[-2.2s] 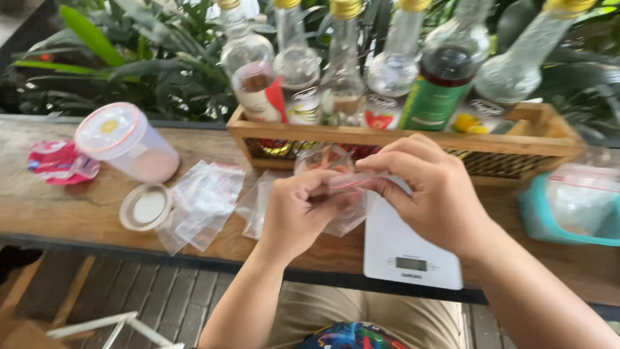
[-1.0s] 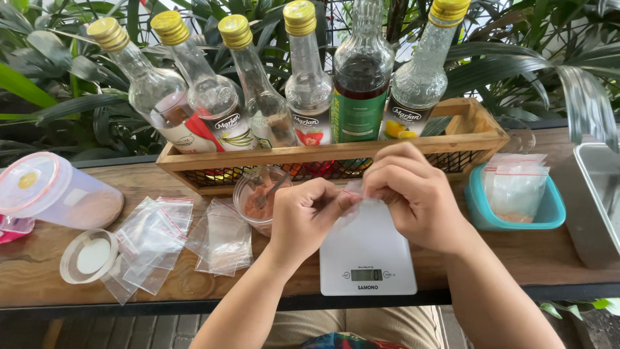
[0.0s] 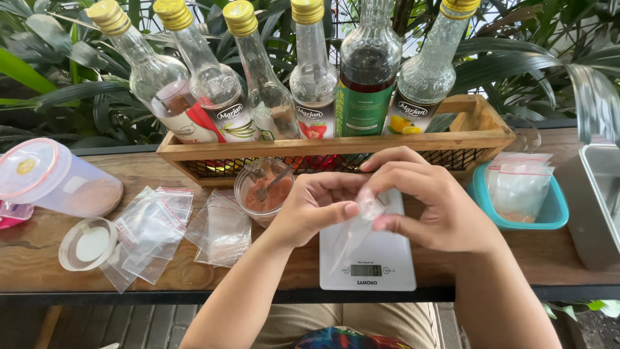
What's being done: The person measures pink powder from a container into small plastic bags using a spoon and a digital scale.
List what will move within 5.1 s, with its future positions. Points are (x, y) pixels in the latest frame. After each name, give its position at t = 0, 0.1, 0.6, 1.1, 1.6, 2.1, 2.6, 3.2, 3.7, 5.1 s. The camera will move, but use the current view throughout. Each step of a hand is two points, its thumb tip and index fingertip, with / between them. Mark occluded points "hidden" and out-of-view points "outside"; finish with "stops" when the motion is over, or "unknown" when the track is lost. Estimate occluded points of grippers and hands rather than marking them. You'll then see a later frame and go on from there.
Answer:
small clear zip bag: (356, 229) (355, 229) (346, 237) (357, 233) (360, 231) (363, 228) (358, 226) (350, 223) (288, 266) (258, 265)
metal spoon: (273, 182) (273, 182) (273, 182) (273, 182) (273, 182) (273, 182) (273, 182) (273, 182) (273, 182) (252, 194)
left hand: (357, 212)/(372, 184) (360, 223)/(374, 184) (365, 218)/(381, 201) (368, 212)/(383, 204) (372, 215)/(379, 205) (376, 213)/(379, 188) (375, 210)/(374, 199) (365, 209)/(372, 194) (289, 262)/(319, 235) (249, 255)/(284, 221)
right hand: (375, 213)/(371, 207) (372, 214)/(375, 211) (358, 237)/(354, 216) (372, 207)/(367, 208) (374, 217)/(361, 188) (379, 209)/(360, 165) (386, 208)/(362, 149) (392, 194)/(379, 166) (334, 186)/(324, 167) (252, 185)/(253, 190)

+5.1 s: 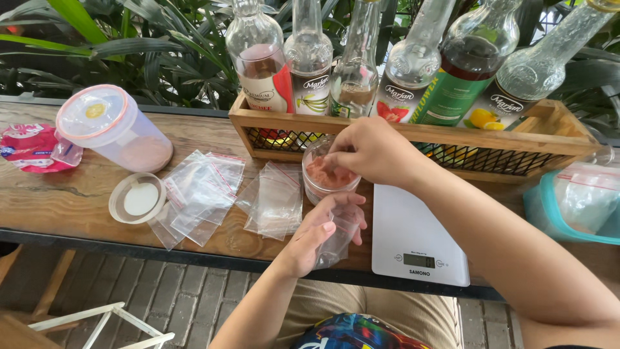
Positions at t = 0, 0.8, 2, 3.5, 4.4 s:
small clear zip bag: (336, 237) (341, 244) (342, 243) (336, 241) (327, 207)
metal spoon: (327, 167) (352, 156) (340, 160) (368, 156) (373, 118)
left hand: (331, 225)/(362, 198) (339, 235)/(371, 212) (341, 237)/(373, 212) (328, 232)/(370, 203) (311, 187)/(363, 161)
right hand: (331, 158)/(328, 164) (361, 145)/(358, 147) (354, 158)/(359, 163) (378, 142)/(372, 149) (393, 92)/(386, 99)

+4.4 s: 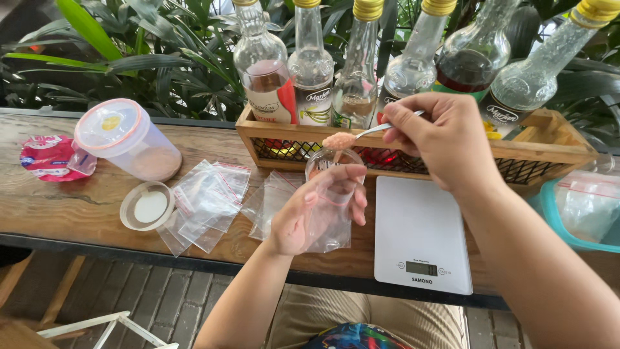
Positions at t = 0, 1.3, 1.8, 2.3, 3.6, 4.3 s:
small clear zip bag: (328, 215) (331, 207) (295, 235) (293, 231) (322, 209) (320, 216)
metal spoon: (372, 130) (337, 182) (341, 174) (329, 180) (362, 160) (365, 145)
left hand: (313, 195)/(363, 171) (315, 200)/(354, 164) (277, 237)/(318, 203) (271, 233)/(314, 192) (303, 196)/(351, 168) (305, 215)/(348, 187)
right hand: (390, 105)/(385, 112) (362, 178)/(350, 188) (345, 170)/(353, 175) (332, 163)/(332, 169) (372, 136)/(370, 147) (382, 124)/(383, 140)

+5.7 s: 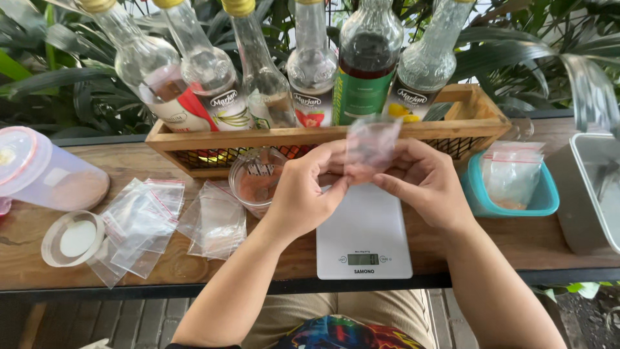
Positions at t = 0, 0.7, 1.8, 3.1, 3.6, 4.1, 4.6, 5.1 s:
small clear zip bag: (370, 149) (374, 159) (368, 197) (361, 194) (361, 194) (362, 197) (365, 198) (381, 182)
left hand: (355, 173)/(361, 150) (354, 174)/(354, 150) (349, 196)/(356, 171) (354, 247)/(333, 155) (356, 247)/(335, 156) (360, 239)/(342, 156) (349, 181)/(342, 164) (369, 172)/(361, 169)
right hand: (369, 179)/(373, 158) (368, 197)/(375, 171) (389, 216)/(381, 204) (421, 144)/(427, 183) (379, 182)/(388, 170) (373, 178)/(383, 174) (372, 174)/(379, 172) (389, 163)/(392, 161)

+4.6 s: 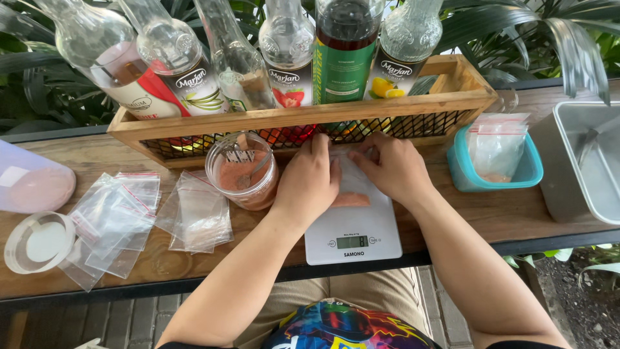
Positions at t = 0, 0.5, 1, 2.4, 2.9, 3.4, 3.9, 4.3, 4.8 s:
small clear zip bag: (351, 179) (364, 159) (362, 148) (363, 169) (365, 174) (359, 166) (402, 163) (547, 139) (521, 150)
left hand: (334, 163)/(325, 146) (354, 151)/(345, 149) (338, 144)/(339, 144) (358, 163)/(358, 165) (356, 165)/(359, 168) (341, 158)/(344, 167) (377, 158)/(379, 165) (541, 122)/(537, 135) (509, 128)/(496, 136)
right hand: (357, 154)/(365, 152) (374, 141)/(377, 139) (381, 141)/(387, 139) (365, 163)/(370, 161) (361, 168)/(368, 169) (371, 156)/(378, 154) (383, 186)/(387, 153) (502, 163)/(506, 157) (541, 159)/(534, 149)

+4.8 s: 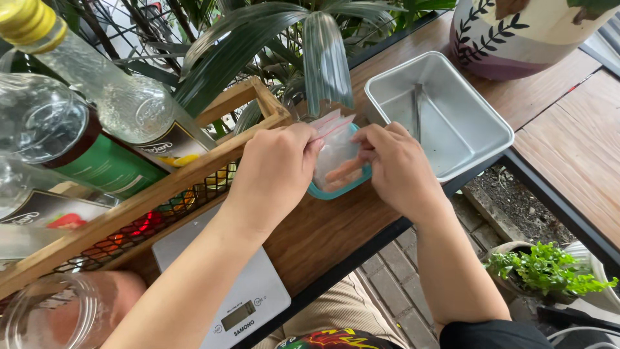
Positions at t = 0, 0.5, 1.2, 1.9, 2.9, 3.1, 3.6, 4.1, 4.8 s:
small clear zip bag: (338, 155) (331, 153) (330, 154) (322, 160) stops
left hand: (314, 141)/(310, 152) (315, 149)/(304, 154) (292, 158)/(306, 143) outside/(124, 346) outside outside (143, 342)/(139, 325) (133, 348)/(135, 330) (141, 343)/(137, 337)
right hand: (365, 150)/(356, 143) (333, 179)/(346, 185) (322, 208)/(340, 188) (201, 267)/(215, 273) (211, 249)/(227, 254) (196, 298)/(188, 238) (222, 285)/(249, 220) (164, 320)/(168, 254) (251, 226)/(260, 236)

